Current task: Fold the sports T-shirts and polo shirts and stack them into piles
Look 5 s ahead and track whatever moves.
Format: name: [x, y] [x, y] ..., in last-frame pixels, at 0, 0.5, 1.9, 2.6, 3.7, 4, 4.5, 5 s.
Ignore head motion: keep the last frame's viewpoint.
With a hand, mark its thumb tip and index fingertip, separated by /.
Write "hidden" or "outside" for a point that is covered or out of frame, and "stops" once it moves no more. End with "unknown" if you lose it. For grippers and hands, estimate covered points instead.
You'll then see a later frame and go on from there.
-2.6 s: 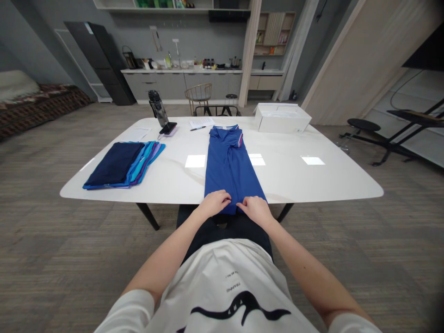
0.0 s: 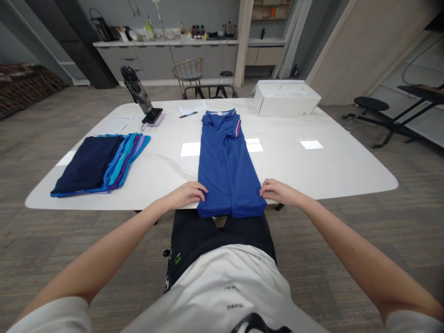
royal blue polo shirt: [227, 162] [224, 143] [224, 134] [224, 127] [223, 137] [222, 137] [223, 137] [224, 132]
left hand: [204, 199]/[205, 203] [207, 147]/[206, 147] [209, 113]/[206, 115] [206, 95]/[207, 92] [221, 117]/[223, 114] [220, 116]/[216, 114] [221, 122]/[223, 119] [217, 128]/[221, 125]
right hand: [261, 196]/[260, 197] [247, 142]/[249, 147] [244, 116]/[245, 120] [241, 98]/[242, 102] [222, 114]/[220, 112] [222, 114]/[226, 113] [223, 122]/[221, 119] [231, 130]/[231, 125]

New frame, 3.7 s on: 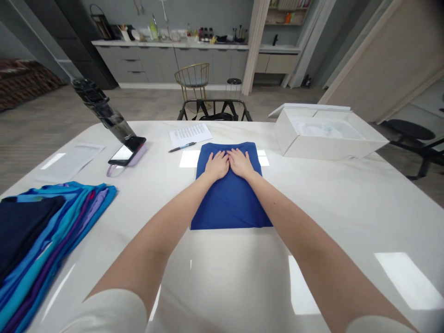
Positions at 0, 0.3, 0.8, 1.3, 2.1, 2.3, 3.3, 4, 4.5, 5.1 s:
royal blue polo shirt: [230, 190] [229, 188] [231, 192] [233, 189] [231, 196] [231, 199] [243, 270] [244, 249] [344, 253] [399, 238]
left hand: [229, 161]/[231, 154] [227, 158]/[221, 151] [229, 171]/[231, 163] [222, 186]/[228, 177] [218, 234]/[225, 216] [201, 248]/[208, 227] outside [225, 231]/[220, 210] [324, 240]/[323, 223] [384, 237]/[375, 222]
right hand: [231, 156]/[228, 150] [231, 155]/[236, 150] [232, 170]/[229, 162] [244, 187]/[244, 175] [251, 225]/[245, 208] [265, 237]/[258, 219] outside [267, 212]/[271, 211] [351, 208]/[353, 210] [416, 207]/[428, 205]

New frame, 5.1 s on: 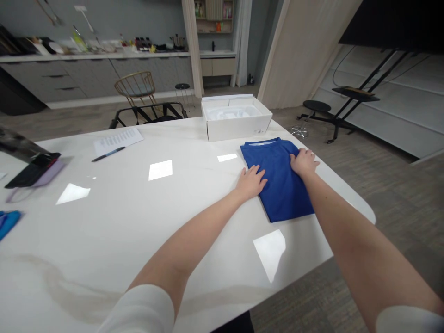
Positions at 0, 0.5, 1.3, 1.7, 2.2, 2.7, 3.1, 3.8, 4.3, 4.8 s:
navy T-shirt with patterned shoulders: outside outside outside outside outside outside outside [101, 214] [85, 215] [67, 216]
left hand: [266, 179]/[265, 171] [197, 194]/[203, 192] [49, 245]/[68, 236] outside outside outside [101, 193]/[109, 195] [120, 214]/[122, 202] [130, 228]/[136, 210] [122, 216]/[133, 203]
right hand: [292, 154]/[299, 152] [229, 188]/[226, 187] [82, 230]/[95, 227] [57, 245]/[73, 240] [47, 250]/[67, 247] [187, 180]/[191, 181] [169, 194]/[171, 184] [174, 203]/[171, 201] [153, 198]/[157, 198] [154, 198]/[165, 194]

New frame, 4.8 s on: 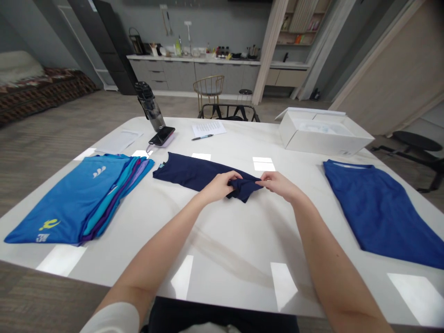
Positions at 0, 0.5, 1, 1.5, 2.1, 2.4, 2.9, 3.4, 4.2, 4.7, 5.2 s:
navy T-shirt with patterned shoulders: [205, 175] [225, 199] [246, 214] [245, 217] [245, 216] [246, 222] [244, 217] [240, 209] [247, 218] [241, 200] [239, 196]
left hand: [235, 189]/[243, 181] [231, 182]/[226, 186] [245, 198]/[239, 200] [238, 179]/[233, 183] [233, 176]/[237, 177] [227, 168]/[222, 161] [215, 163]/[215, 165] [206, 172]/[199, 156] [215, 182]/[221, 171] [199, 171]/[194, 159] [203, 166]/[194, 152]
right hand: [256, 183]/[263, 184] [243, 232]/[246, 230] [243, 185]/[246, 189] [237, 194]/[231, 183] [238, 179]/[239, 176] [238, 184]/[238, 174] [246, 184]/[246, 185] [240, 184]/[237, 173] [254, 175]/[255, 177] [276, 170]/[280, 168] [275, 170]/[279, 162]

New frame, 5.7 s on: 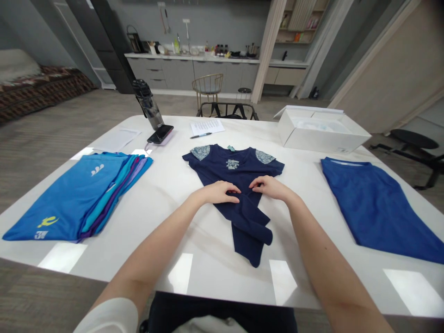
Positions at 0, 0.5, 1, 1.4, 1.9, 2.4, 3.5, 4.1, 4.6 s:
navy T-shirt with patterned shoulders: [237, 189] [237, 188] [235, 191] [238, 204] [237, 212] [239, 227] [239, 225] [237, 221] [238, 209]
left hand: [237, 200]/[241, 194] [200, 201]/[205, 204] [227, 213]/[228, 195] [194, 236]/[200, 240] [201, 266]/[205, 271] [193, 308]/[192, 299] [217, 215]/[217, 197] [209, 153]/[206, 151] [210, 143]/[209, 142]
right hand: [253, 189]/[249, 188] [280, 198]/[276, 198] [249, 219]/[244, 213] [288, 237]/[284, 238] [284, 254]/[275, 243] [307, 281]/[298, 279] [267, 209]/[265, 197] [259, 156]/[262, 155] [265, 148]/[265, 149]

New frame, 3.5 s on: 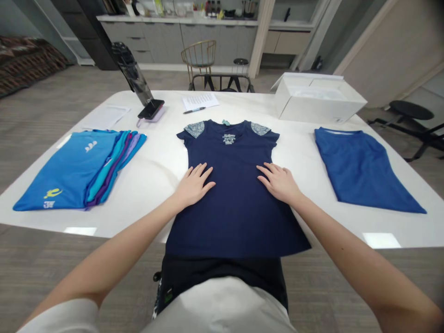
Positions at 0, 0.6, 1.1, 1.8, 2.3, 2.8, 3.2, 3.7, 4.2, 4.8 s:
navy T-shirt with patterned shoulders: [234, 190] [232, 190] [233, 180] [238, 175] [239, 171] [232, 172] [224, 179] stops
left hand: [213, 182]/[212, 167] [203, 126]/[201, 125] [204, 117]/[203, 116] [245, 114]/[246, 111] [246, 113]/[249, 113] [242, 96]/[242, 101] [219, 114]/[217, 108] [227, 134]/[232, 135] [232, 157]/[237, 158] [240, 170]/[242, 171]
right hand: [260, 174]/[259, 165] [254, 128]/[257, 127] [260, 120]/[260, 121] [274, 126]/[276, 127] [273, 117]/[277, 118] [232, 95]/[238, 93] [229, 121]/[229, 122] [233, 143]/[233, 139] [245, 171]/[247, 168] [256, 190]/[256, 189]

